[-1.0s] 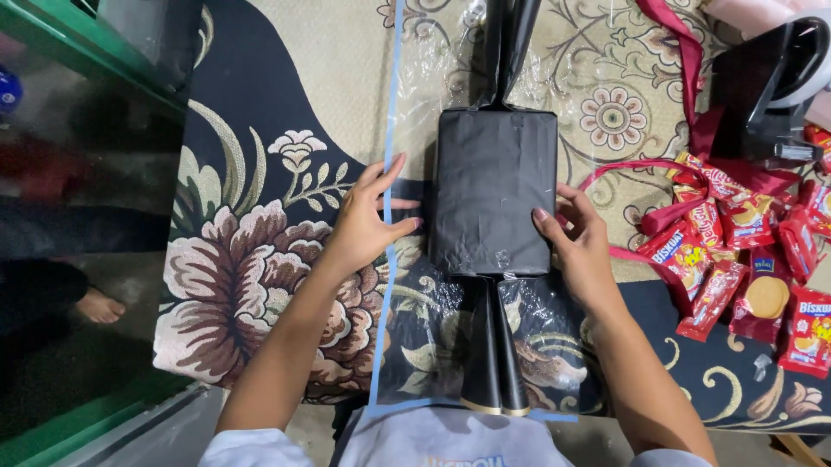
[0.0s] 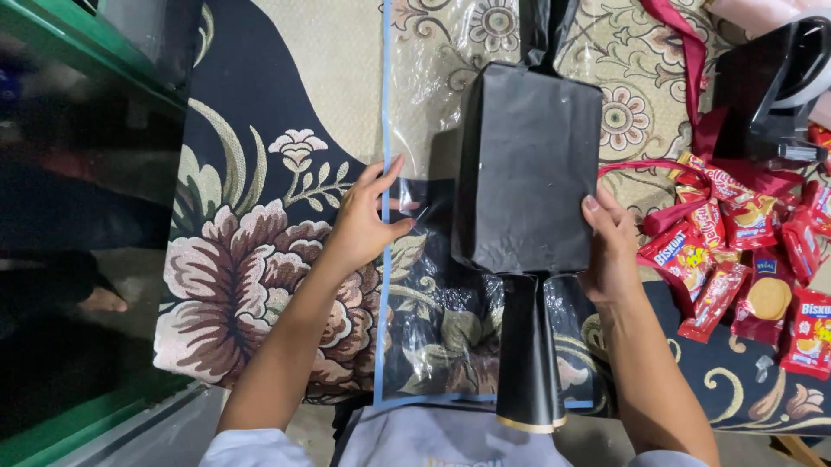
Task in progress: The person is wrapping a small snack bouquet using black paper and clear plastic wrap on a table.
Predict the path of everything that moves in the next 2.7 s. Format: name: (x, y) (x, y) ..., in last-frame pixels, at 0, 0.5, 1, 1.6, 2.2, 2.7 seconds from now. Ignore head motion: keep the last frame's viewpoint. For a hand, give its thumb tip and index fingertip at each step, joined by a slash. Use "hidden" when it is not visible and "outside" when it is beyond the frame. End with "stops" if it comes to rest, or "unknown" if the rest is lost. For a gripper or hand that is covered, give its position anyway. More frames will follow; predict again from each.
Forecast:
black paper-wrapped bouquet base: (534, 171) (501, 185) stops
left hand: (407, 226)/(399, 158) (408, 225)/(401, 155) (407, 224)/(400, 154) (415, 215)/(388, 132) (404, 216)/(396, 143) (405, 213)/(403, 147)
right hand: (584, 195)/(577, 169) (547, 201)/(542, 180) (543, 203)/(541, 181) (543, 209)/(555, 179) (551, 198)/(553, 173) (549, 203)/(554, 175)

